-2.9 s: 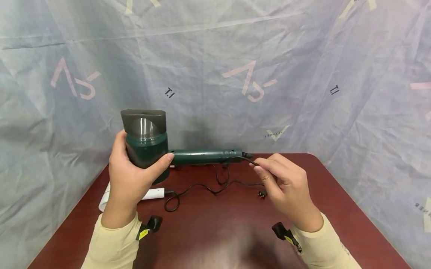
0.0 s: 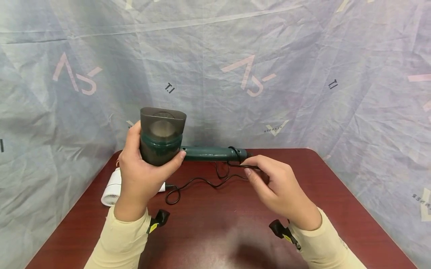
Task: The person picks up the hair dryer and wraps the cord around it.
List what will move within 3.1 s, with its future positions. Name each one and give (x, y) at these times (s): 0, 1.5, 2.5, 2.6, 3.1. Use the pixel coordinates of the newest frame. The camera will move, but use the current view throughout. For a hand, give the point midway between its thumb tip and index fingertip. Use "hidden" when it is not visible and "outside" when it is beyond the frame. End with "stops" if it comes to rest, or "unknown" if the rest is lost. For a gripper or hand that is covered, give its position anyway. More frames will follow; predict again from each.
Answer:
dark green hair dryer with black cord: hidden (170, 157) (147, 146) stops

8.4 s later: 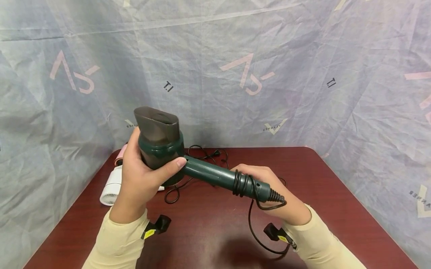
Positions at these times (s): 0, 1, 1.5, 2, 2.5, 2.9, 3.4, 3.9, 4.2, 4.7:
dark green hair dryer with black cord: (166, 154) (148, 142) (150, 143) (171, 153) (178, 159) (182, 165) (179, 170) (175, 172) (171, 167) (168, 160)
left hand: (174, 143) (154, 128) (155, 128) (172, 138) (182, 145) (187, 150) (186, 156) (184, 159) (179, 154) (176, 149)
right hand: (234, 184) (223, 189) (227, 184) (234, 175) (237, 175) (236, 176) (239, 180) (237, 188) (236, 183) (234, 183)

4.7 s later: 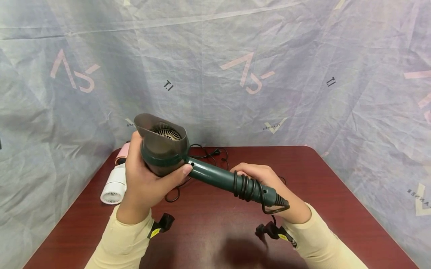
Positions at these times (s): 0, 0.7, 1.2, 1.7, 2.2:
dark green hair dryer with black cord: (169, 158) (164, 151) (162, 149) (159, 149) (163, 153)
left hand: (177, 148) (170, 136) stops
right hand: (234, 182) (228, 182) (227, 187) (230, 202) (235, 197)

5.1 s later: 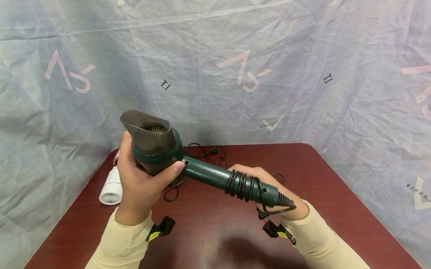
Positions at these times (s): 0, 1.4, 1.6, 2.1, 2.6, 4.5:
dark green hair dryer with black cord: (162, 157) (166, 155) (171, 155) (185, 160) (190, 161) (173, 152)
left hand: (170, 145) (169, 137) (173, 139) (185, 145) (191, 148) (177, 139)
right hand: (231, 188) (233, 196) (233, 192) (229, 193) (237, 182) unknown

